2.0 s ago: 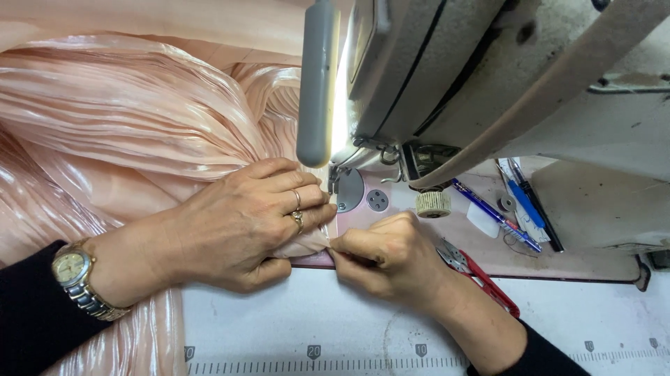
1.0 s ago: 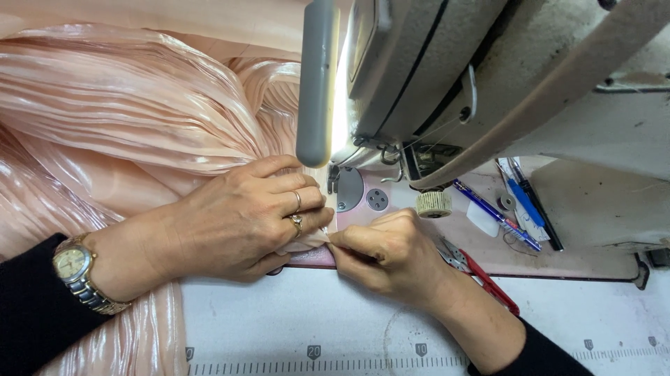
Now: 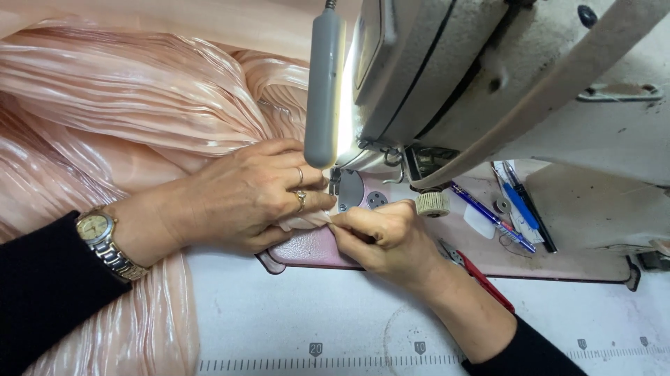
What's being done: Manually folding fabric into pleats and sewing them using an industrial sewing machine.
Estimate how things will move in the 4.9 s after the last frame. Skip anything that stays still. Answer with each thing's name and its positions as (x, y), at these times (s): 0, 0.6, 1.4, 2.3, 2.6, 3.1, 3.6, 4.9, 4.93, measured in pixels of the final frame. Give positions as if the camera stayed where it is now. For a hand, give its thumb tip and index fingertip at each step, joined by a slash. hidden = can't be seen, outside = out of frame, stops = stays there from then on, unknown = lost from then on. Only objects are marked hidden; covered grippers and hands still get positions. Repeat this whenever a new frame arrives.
shiny peach pleated fabric: (173, 131) (95, 106) (56, 140) (114, 166) (121, 166) (114, 163) (112, 163) (127, 185) (127, 184)
left hand: (319, 226)/(334, 203) (265, 173)/(261, 177) (241, 212)/(254, 199) (303, 251)/(251, 256) (289, 260)/(259, 249) (301, 239)/(254, 244) (290, 250)/(261, 238) (296, 273)/(252, 294) (297, 273)/(253, 295)
right hand: (332, 224)/(331, 229) (329, 225)/(330, 233) (327, 228)/(331, 232) (328, 228)/(328, 232) (329, 227)/(329, 231) (330, 227)/(330, 231) (331, 226)/(329, 231) (311, 279)/(301, 261) (309, 282)/(302, 264)

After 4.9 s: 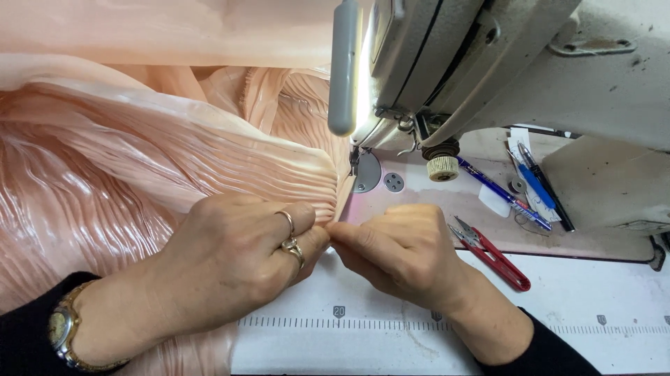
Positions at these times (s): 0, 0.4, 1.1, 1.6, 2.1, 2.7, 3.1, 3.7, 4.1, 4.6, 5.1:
shiny peach pleated fabric: (188, 151) (203, 157) (227, 150) stops
left hand: (327, 230)/(289, 249) (337, 304)/(356, 244) (326, 307)/(290, 243) (333, 285)/(341, 216) (336, 286)/(338, 216) (339, 279)/(350, 207) (340, 273)/(346, 208) (340, 271)/(340, 211) (339, 272)/(348, 213) (338, 275)/(352, 215) (336, 275)/(351, 220)
right hand: (336, 241)/(330, 224) (351, 260)/(371, 265) (351, 260)/(366, 265) (345, 260)/(373, 268) stops

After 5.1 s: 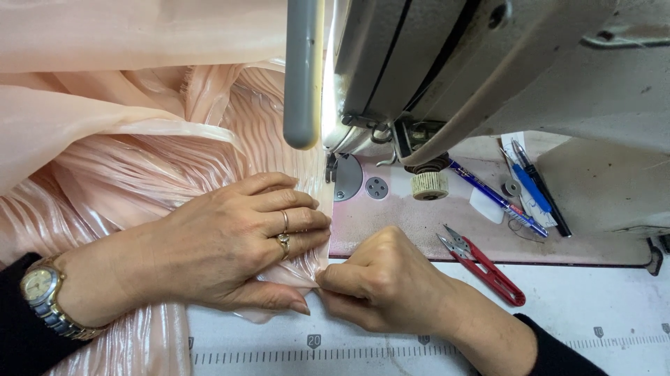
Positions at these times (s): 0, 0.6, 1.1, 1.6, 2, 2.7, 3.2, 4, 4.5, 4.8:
shiny peach pleated fabric: (173, 163) (168, 163) (165, 163) (169, 162) (168, 158) (167, 146) (171, 142) (169, 139) (170, 132) (171, 132)
left hand: (305, 310)/(326, 238) (312, 306)/(331, 235) (312, 305)/(329, 238) (312, 304)/(330, 238) (314, 297)/(330, 232) (313, 273)/(330, 218) (315, 270)/(329, 214) (316, 273)/(331, 214) (316, 258)/(330, 205) (317, 261)/(326, 207)
right hand: (314, 287)/(355, 295) (316, 286)/(357, 294) (318, 286)/(354, 293) (318, 285)/(357, 293) (319, 279)/(357, 287) (322, 259)/(355, 275) (322, 253)/(360, 270) (324, 250)/(354, 265) (325, 238)/(359, 258) (326, 239)/(359, 258)

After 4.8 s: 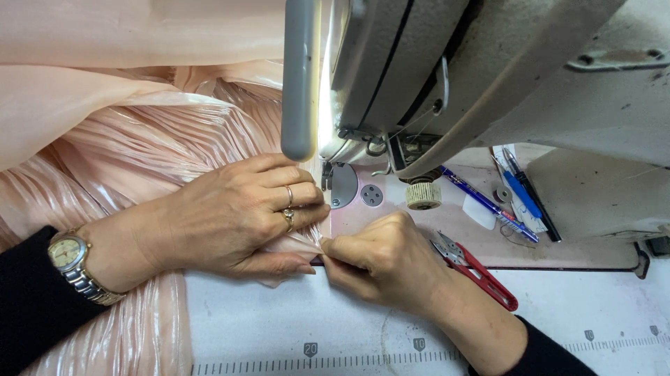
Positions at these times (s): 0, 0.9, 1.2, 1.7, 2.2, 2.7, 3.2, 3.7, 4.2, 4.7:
shiny peach pleated fabric: (167, 144) (170, 138) (171, 137) (172, 135) (167, 130) (155, 130) (78, 117) (51, 132) (49, 136) (70, 173)
left hand: (314, 271)/(322, 216) (319, 257)/(322, 210) (318, 256)/(325, 203) (318, 259)/(324, 213) (318, 246)/(319, 209) (313, 257)/(326, 204) (241, 196)/(213, 191) (224, 219)/(243, 219) (252, 235)/(197, 230) (280, 262)/(229, 275)
right hand: (322, 249)/(355, 267) (321, 239)/(362, 258) (325, 235)/(358, 256) (321, 238)/(357, 259) (322, 231)/(360, 253) (327, 225)/(351, 246) (324, 227)/(330, 240) (319, 228)/(320, 234) (319, 229)/(316, 232) (317, 230)/(315, 230)

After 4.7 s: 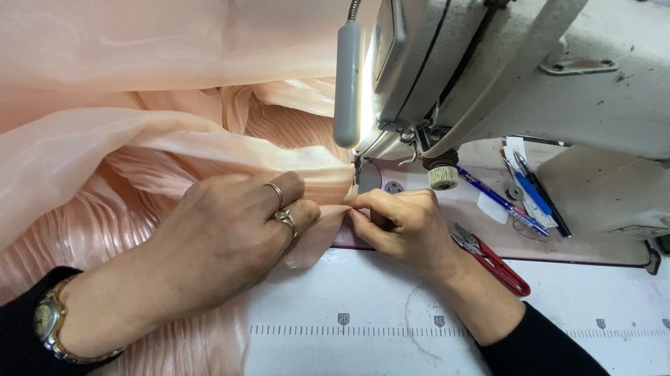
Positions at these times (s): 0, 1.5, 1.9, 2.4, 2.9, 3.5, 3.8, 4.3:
shiny peach pleated fabric: (178, 151) (206, 150) (223, 162) (236, 162) stops
left hand: (331, 221)/(291, 231) (299, 218)/(332, 219) (311, 269)/(315, 249) (335, 242)/(332, 236) (322, 243)/(302, 240) (348, 237)/(317, 236) (345, 221)/(303, 234) (353, 222)/(327, 227)
right hand: (351, 210)/(349, 209) (351, 263)/(351, 262) (350, 269)/(363, 274) (348, 262)/(380, 271) (349, 264)/(378, 274) (347, 268)/(367, 271) (345, 265)/(365, 271) (350, 264)/(346, 260)

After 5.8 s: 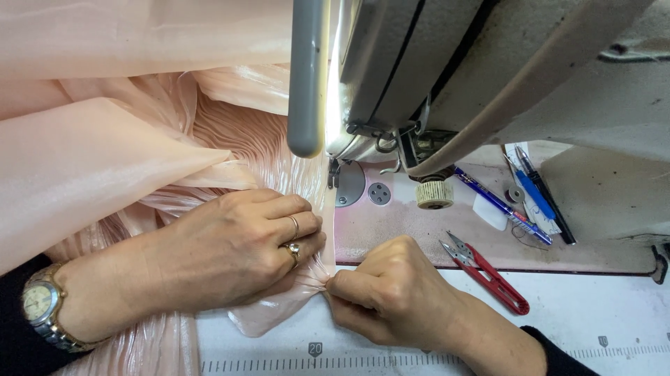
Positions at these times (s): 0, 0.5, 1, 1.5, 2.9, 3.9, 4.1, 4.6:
shiny peach pleated fabric: (176, 175) (174, 177) (174, 173) (170, 169) (176, 169) (167, 160) (169, 155) (171, 148)
left hand: (322, 253)/(303, 247) (318, 261)/(316, 243) (316, 263)/(329, 233) (316, 245)/(324, 226) (316, 254)/(324, 238) (317, 251)/(322, 227) (320, 243)/(328, 218) (322, 228)/(324, 211)
right hand: (326, 289)/(361, 302) (325, 291)/(363, 304) (327, 285)/(365, 299) (326, 272)/(356, 288) (329, 272)/(362, 291) (327, 258)/(348, 273) (330, 250)/(354, 266) (335, 235)/(367, 256)

